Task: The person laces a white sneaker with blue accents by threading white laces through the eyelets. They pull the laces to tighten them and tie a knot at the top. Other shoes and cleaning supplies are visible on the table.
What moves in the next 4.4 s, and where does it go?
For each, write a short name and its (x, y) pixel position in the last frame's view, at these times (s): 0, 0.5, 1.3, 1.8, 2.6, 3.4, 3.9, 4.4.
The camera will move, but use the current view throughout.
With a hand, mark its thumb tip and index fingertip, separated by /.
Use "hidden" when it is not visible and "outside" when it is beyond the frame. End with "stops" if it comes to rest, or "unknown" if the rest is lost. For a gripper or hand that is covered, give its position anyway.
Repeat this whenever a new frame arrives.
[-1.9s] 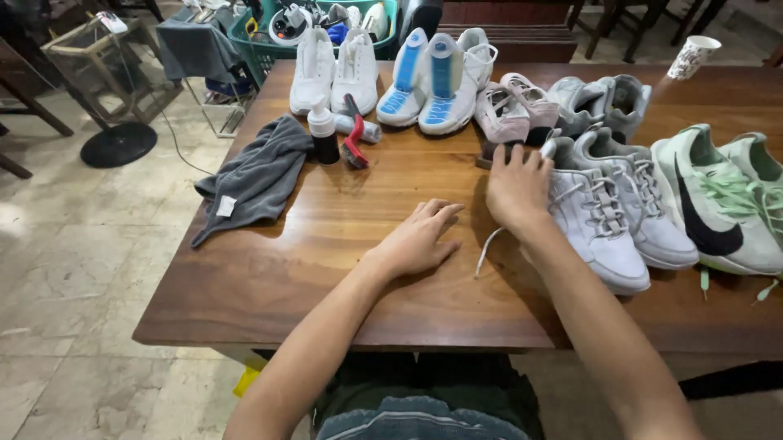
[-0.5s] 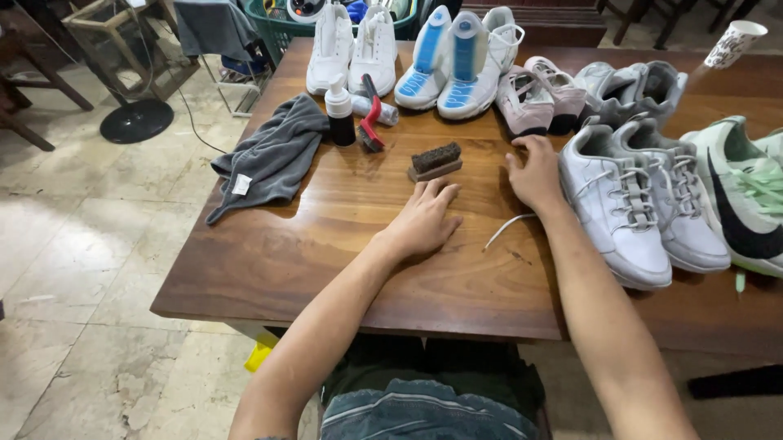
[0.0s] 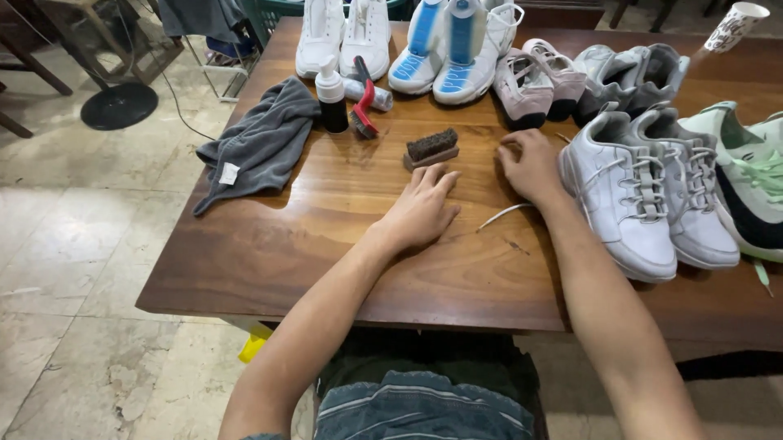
wooden shoe brush: (431, 149) (435, 133) (439, 125) (438, 111) (430, 116) stops
white sneaker with blue accents: (420, 51) (420, 51) (420, 51) (420, 51) (431, 42) (446, 17) (435, 150) (439, 217)
white sneaker with blue accents: (472, 54) (472, 54) (472, 54) (472, 54) (471, 53) (503, 21) (496, 164) (504, 219)
left hand: (456, 209)/(457, 173) (433, 162)/(447, 138) (434, 162)/(447, 133) (435, 146)/(443, 105) (442, 57)/(411, 25) (442, 24)/outside (450, 166)/(419, 114) (442, 234)/(414, 183)
right hand: (501, 150)/(502, 140) (454, 162)/(454, 141) (442, 163)/(446, 141) (446, 141)/(448, 127) (445, 43)/(484, 12) (472, 34)/(499, 47) (477, 169)/(499, 189) (484, 222)/(503, 247)

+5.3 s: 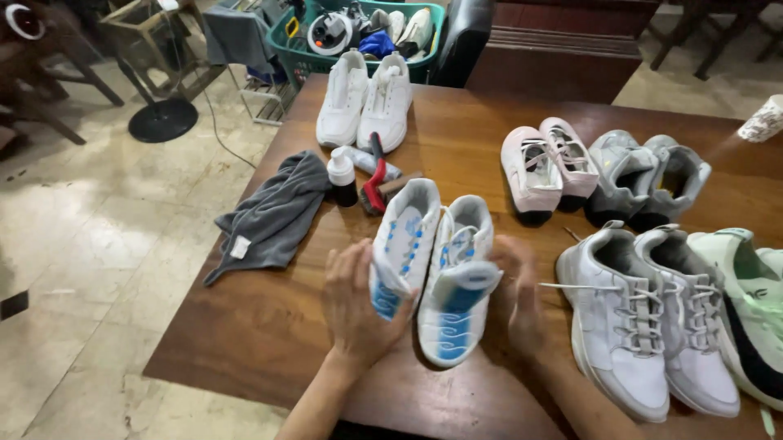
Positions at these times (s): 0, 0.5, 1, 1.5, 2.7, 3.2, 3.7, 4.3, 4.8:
white sneaker with blue accents: (458, 281) (458, 288) (454, 307) (450, 302) (452, 326) (448, 319) stops
white shoelace: hidden hidden hidden (423, 369) (388, 359) (359, 312) (394, 315) (295, 321) (394, 328)
light gray sneaker's lace: (565, 286) (558, 262) (617, 288) (676, 337) stops
left hand: (416, 288)/(368, 250) (456, 329)/(455, 292) (466, 336)/(462, 312) (413, 296)/(433, 288) (367, 252)/(385, 272) (337, 246)/(325, 242) (385, 261)/(398, 266) (280, 264)/(294, 239) (409, 279)/(390, 291)
right hand: (528, 273)/(500, 242) (562, 272)/(560, 286) (590, 276)/(614, 258) (441, 297)/(454, 252) (408, 345)/(410, 300) (451, 284)/(445, 291) (460, 287)/(452, 293) (412, 331)/(431, 314) (426, 306)/(431, 305)

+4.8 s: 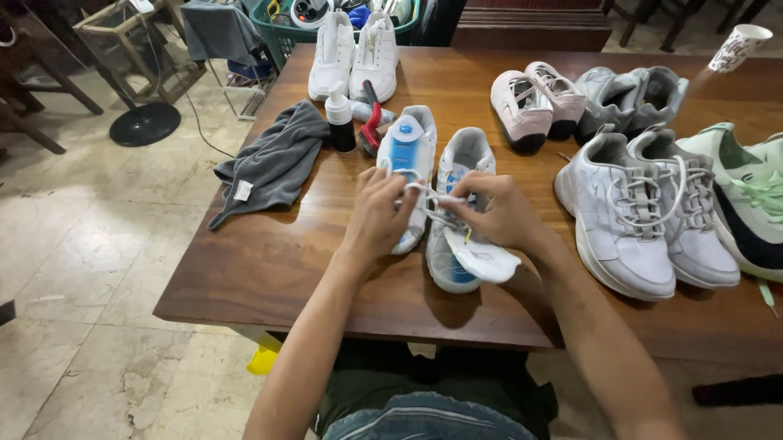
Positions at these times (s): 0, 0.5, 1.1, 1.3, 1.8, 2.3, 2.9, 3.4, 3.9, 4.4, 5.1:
white sneaker with blue accents: (407, 169) (407, 169) (407, 169) (406, 183) (417, 151) (432, 124) (430, 123) (422, 94) (436, 111) stops
white shoelace: (418, 191) (339, 170) (332, 182) (369, 146) stops
white shoelace: hidden (465, 200) (452, 207) (451, 215) (452, 204) (450, 208) (450, 207) (451, 208) (482, 181) (489, 172) (470, 184)
left hand: (421, 186)/(402, 203) (316, 151)/(317, 156) (375, 180)/(362, 160) (381, 181)/(375, 158) (398, 147)/(394, 136) (416, 115)/(406, 111) (407, 179)/(387, 132) (401, 130)/(376, 94) (455, 186)/(475, 165) (454, 177)/(456, 180) (480, 218)/(457, 213)
right hand: (441, 205)/(446, 204) (464, 193)/(468, 204) (449, 211)/(472, 223) (454, 207)/(471, 218) (456, 204)/(475, 219) (453, 205)/(471, 218) (451, 202)/(470, 217) (450, 203)/(471, 216) (476, 165)/(469, 188) (515, 137)/(493, 166) (460, 179)/(464, 178)

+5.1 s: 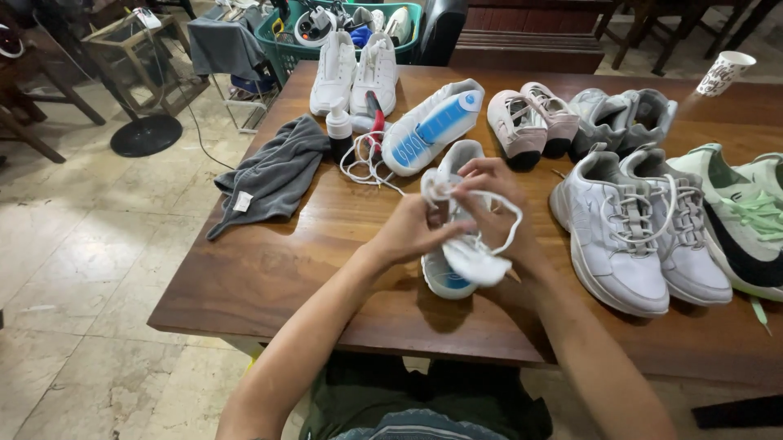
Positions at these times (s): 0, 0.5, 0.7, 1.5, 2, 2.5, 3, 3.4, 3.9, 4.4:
white shoelace: (462, 198) (416, 188) (356, 165) (431, 209) (422, 213) (414, 242) (409, 224) (410, 241) (410, 223) (433, 218)
left hand: (472, 231)/(450, 226) (405, 162)/(408, 171) (314, 132)/(335, 158) (442, 220)/(451, 186) (446, 220)/(428, 202) (440, 229)/(444, 217) (435, 208)/(442, 193) (442, 241)/(439, 243) (432, 229)/(435, 223) (433, 219)/(462, 201)
right hand: (453, 193)/(457, 192) (443, 209)/(447, 178) (449, 200)/(451, 195) (458, 204)/(454, 192) (458, 205)/(454, 196) (453, 205)/(456, 200) (461, 196)/(460, 198) (464, 195)/(457, 204) (463, 206)/(459, 204) (489, 249)/(459, 223)

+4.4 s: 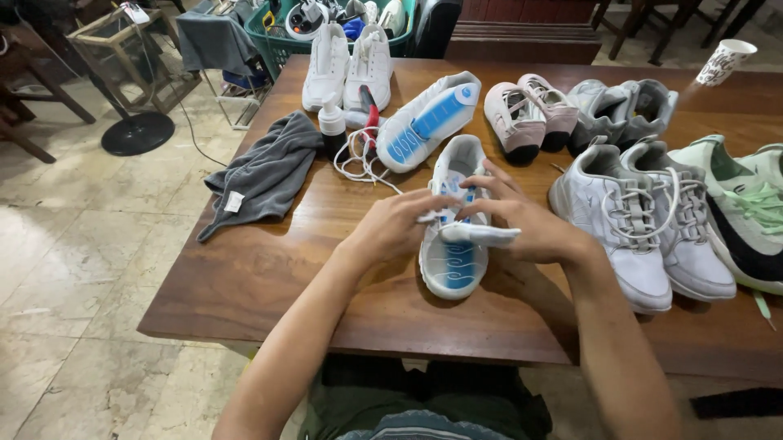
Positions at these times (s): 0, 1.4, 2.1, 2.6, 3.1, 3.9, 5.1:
white shoelace: (431, 216) (422, 208) (424, 215) (424, 216) (419, 211) (430, 213) (407, 251)
left hand: (431, 217)/(461, 199) (443, 214)/(440, 208) (441, 215)/(435, 219) (446, 215)/(445, 224) (438, 199)/(449, 184) (424, 198)/(421, 199) (438, 188)/(443, 177)
right hand: (489, 247)/(458, 221) (456, 216)/(471, 218) (453, 219)/(461, 238) (451, 217)/(455, 220) (450, 220)/(449, 194) (479, 187)/(475, 181) (444, 222)/(432, 211)

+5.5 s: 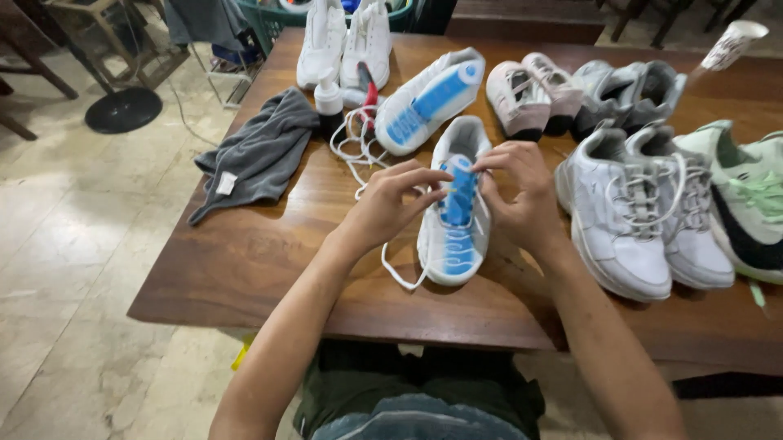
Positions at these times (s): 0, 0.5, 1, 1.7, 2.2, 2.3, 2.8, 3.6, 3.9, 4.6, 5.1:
white shoelace: (391, 251) (380, 259) (379, 261) (375, 264) (373, 264) (370, 265) (372, 264) (483, 216) (464, 227) (453, 225) (458, 223)
left hand: (447, 192)/(453, 176) (439, 228)/(437, 220) (439, 229)/(435, 222) (446, 231)/(442, 223) (452, 229)/(453, 222) (453, 227)/(452, 220) (449, 234)/(453, 215) (449, 235)/(450, 225) (446, 236)/(450, 215) (406, 202)/(408, 181) (380, 202)/(391, 187)
right hand: (483, 174)/(473, 170) (466, 223)/(458, 213) (465, 228)/(456, 215) (462, 231)/(458, 222) (459, 231)/(457, 213) (459, 233)/(459, 220) (470, 227)/(472, 218) (580, 124)/(584, 129) (467, 235)/(472, 226) (500, 169)/(499, 158) (527, 160)/(522, 148)

